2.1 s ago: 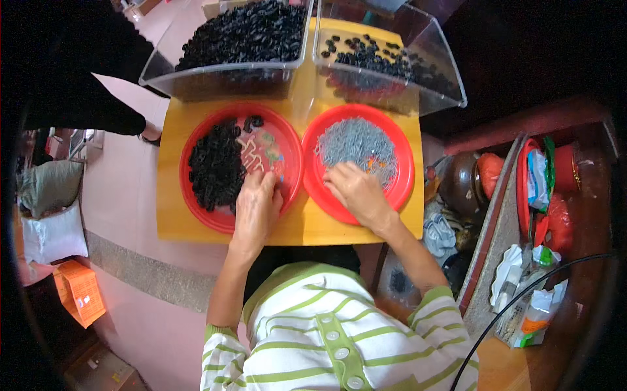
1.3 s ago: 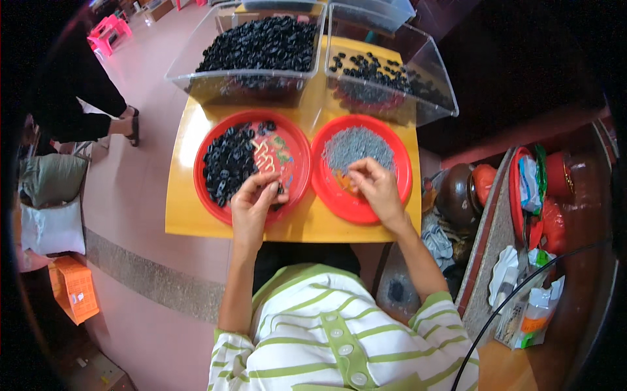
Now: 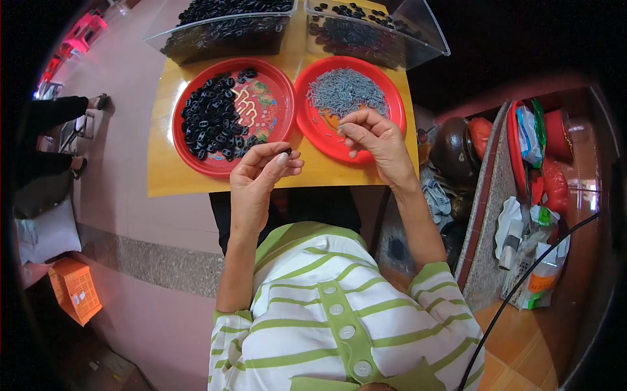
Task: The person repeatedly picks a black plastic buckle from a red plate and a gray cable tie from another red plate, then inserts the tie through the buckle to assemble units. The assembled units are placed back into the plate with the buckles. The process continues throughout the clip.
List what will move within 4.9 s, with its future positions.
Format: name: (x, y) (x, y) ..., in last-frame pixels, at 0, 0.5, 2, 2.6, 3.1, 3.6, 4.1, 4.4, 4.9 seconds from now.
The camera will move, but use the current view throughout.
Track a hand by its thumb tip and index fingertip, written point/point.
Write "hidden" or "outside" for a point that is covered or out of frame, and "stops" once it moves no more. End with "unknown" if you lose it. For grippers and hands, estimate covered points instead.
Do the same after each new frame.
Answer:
black plastic buckle half: (286, 152) hidden hidden (330, 135) (328, 141) (325, 146) (300, 147) (290, 135) (291, 123)
small gray pin: (335, 129) (331, 128) (332, 122) (342, 128) (351, 133) (337, 145) (313, 142) (306, 128) (298, 120)
left hand: (281, 155)/(285, 146) (319, 137)/(321, 127) (324, 132)/(327, 121) (330, 128)/(330, 132) (324, 126)/(321, 125) (326, 147)/(327, 135) (299, 148)/(300, 137) (286, 137)/(293, 135) (287, 125)/(292, 124)
right hand: (350, 127)/(344, 122) (343, 126)/(337, 126) (337, 125)/(334, 124) (338, 133)/(345, 133) (358, 139)/(362, 136) (347, 150)/(349, 145) (325, 147)/(328, 142) (317, 132)/(320, 128) (307, 125)/(310, 120)

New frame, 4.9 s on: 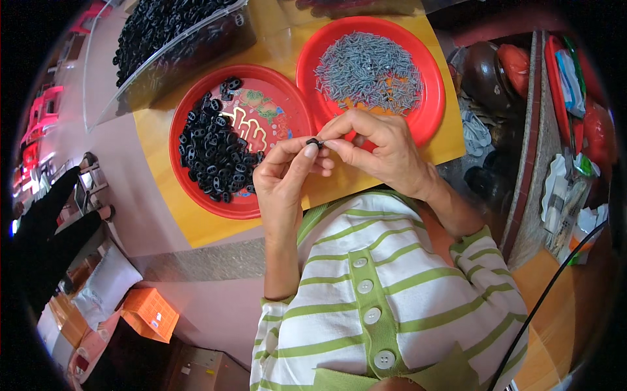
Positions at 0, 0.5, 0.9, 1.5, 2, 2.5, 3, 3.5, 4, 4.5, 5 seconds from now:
black plastic buckle half: (313, 143) (302, 148) (301, 147) (294, 152) (301, 169) (277, 172) (278, 168) (279, 165) (267, 178) (269, 185) (261, 191)
small gray pin: (321, 143) (308, 149) (306, 148) hidden hidden hidden hidden hidden hidden hidden hidden
black plastic buckle half: hidden hidden hidden hidden hidden hidden (250, 99) (261, 110) (277, 158) (283, 169) (281, 175)
left hand: (309, 147)/(315, 141) (298, 154)/(302, 139) (299, 155)/(301, 138) (292, 161)/(294, 143) (300, 179)/(302, 164) (271, 180)/(273, 166) (273, 175)/(276, 161) (276, 172)/(280, 159) (262, 188)/(265, 172) (265, 194)/(267, 178) (258, 199)/(260, 184)
right hand: (334, 146)/(336, 138) (322, 150)/(324, 141) (316, 149)/(321, 143) (315, 160)/(315, 148) (307, 174)/(311, 173) (249, 95)/(245, 85) (254, 102)/(251, 90) (264, 113)/(262, 103) (290, 158)/(273, 144) (296, 172)/(279, 155) (292, 178)/(280, 162)

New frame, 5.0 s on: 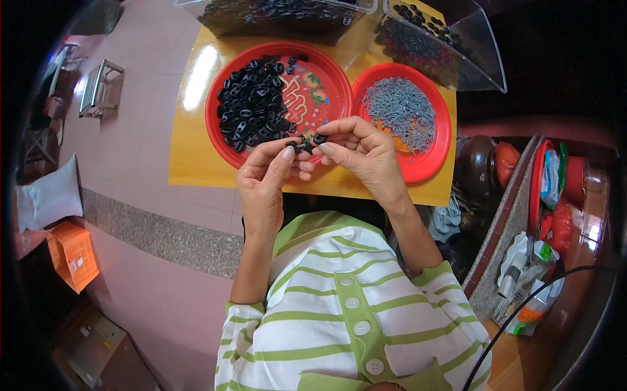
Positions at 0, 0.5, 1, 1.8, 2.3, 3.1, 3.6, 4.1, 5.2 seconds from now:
black plastic buckle half: (292, 146) (299, 146) (311, 144) (319, 143) (322, 142) (339, 144) (357, 165) (471, 45) hidden
black plastic buckle half: (319, 139) (324, 140) (329, 140) (329, 141) (326, 141) (341, 143) (358, 165) (472, 44) hidden
left hand: (286, 150)/(294, 140) (294, 151)/(300, 140) (307, 147)/(310, 139) (315, 147)/(319, 139) (316, 146)/(321, 141) (335, 149)/(340, 129) (349, 167)/(354, 158) (263, 148)/(249, 113) (304, 131)/(300, 123)
right hand: (329, 144)/(324, 128) (332, 147)/(330, 129) (338, 147)/(332, 129) (339, 148)/(332, 133) (335, 148)/(331, 133) (342, 158)/(345, 142) (355, 173)/(357, 165) (469, 49)/(475, 41) (384, 149)/(386, 144)

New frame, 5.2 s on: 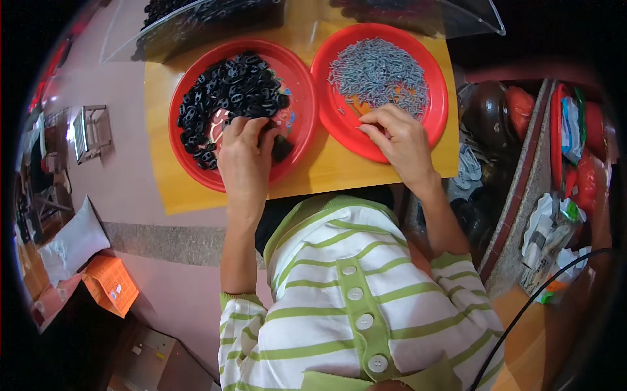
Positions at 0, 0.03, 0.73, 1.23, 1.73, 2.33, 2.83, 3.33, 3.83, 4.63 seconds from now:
black plastic buckle half: hidden hidden hidden (318, 143) (312, 140) (309, 139) (304, 136) (304, 135) (287, 147) (227, 156)
small gray pin: hidden hidden hidden (330, 139) (320, 138) (316, 138) hidden hidden hidden hidden
left hand: (274, 131)/(267, 123) (273, 130)/(266, 122) (276, 128)/(269, 124) (314, 148)/(319, 136) (304, 144)/(312, 135) (302, 142)/(309, 135) (300, 139)/(307, 136) (299, 140)/(305, 129) (281, 151)/(286, 143) (223, 162)/(225, 154)
right hand: (369, 129)/(371, 122) (370, 129)/(372, 122) (364, 122)/(367, 115) (342, 137)/(339, 132) (330, 138)/(324, 130) (328, 137)/(324, 132) (318, 140)/(315, 130) (322, 134)/(322, 127) (318, 131)/(314, 121) (271, 141)/(269, 132)

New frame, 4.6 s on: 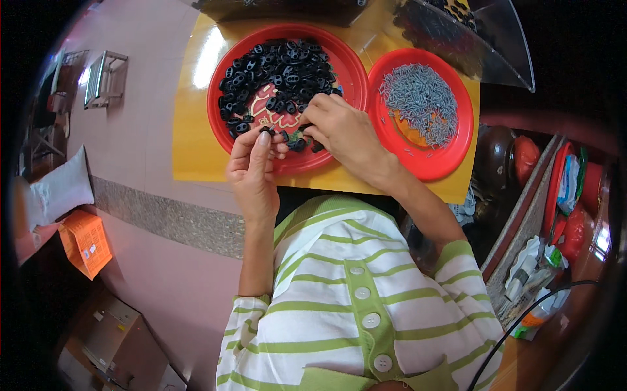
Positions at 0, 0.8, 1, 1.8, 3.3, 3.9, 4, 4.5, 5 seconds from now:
black plastic buckle half: (266, 132) (319, 129) (325, 128) (333, 130) (346, 128) (359, 148) (361, 150) hidden hidden
black plastic buckle half: (305, 128) (339, 123) (347, 127) (349, 126) (351, 126) (361, 146) (363, 149) hidden hidden
left hand: (262, 137)/(265, 129) (313, 133)/(318, 125) (318, 132)/(324, 125) (329, 135)/(332, 129) (332, 127)/(339, 121) (352, 154)/(355, 138) (353, 155)/(355, 141) (297, 135)/(298, 116) (275, 143)/(282, 130)
right hand: (311, 130)/(312, 121) (350, 136)/(345, 116) (356, 136)/(353, 117) (362, 130)/(355, 117) (352, 143)/(359, 117) (364, 157)/(362, 146) (365, 159)/(362, 148) (467, 62)/(468, 51) (436, 116)/(436, 111)

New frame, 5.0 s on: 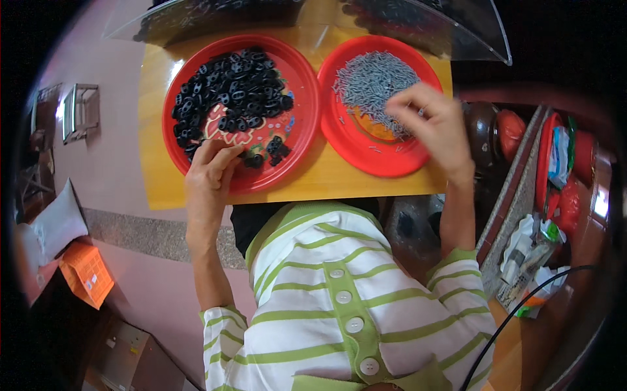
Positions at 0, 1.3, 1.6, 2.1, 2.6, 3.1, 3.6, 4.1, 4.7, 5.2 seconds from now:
black plastic buckle half: hidden (310, 154) (309, 152) (310, 147) (307, 145) (296, 148) (288, 153) (288, 152) (282, 174) (300, 196)
small gray pin: hidden (324, 150) (317, 153) hidden hidden hidden (298, 155) (297, 154) (289, 176) (310, 198)
black plastic buckle half: hidden hidden hidden hidden (285, 103) (285, 103) (279, 103) (292, 111) (311, 124) (344, 182)
left hand: (234, 162)/(238, 148) (299, 158)/(310, 151) (299, 156)/(310, 150) (307, 150)/(316, 148) (299, 151)/(309, 143) (292, 151)/(300, 147) (280, 157)/(289, 149) (280, 156)/(289, 149) (276, 182)/(284, 169) (291, 203)/(302, 188)
right hand: (400, 107)/(400, 101) (337, 154)/(333, 145) (327, 152)/(325, 146) (326, 153)/(325, 141) (326, 147)/(327, 138) (314, 154)/(310, 145) (285, 108)/(286, 96) (276, 103)/(276, 93) (332, 121)/(313, 113) (350, 186)/(344, 156)

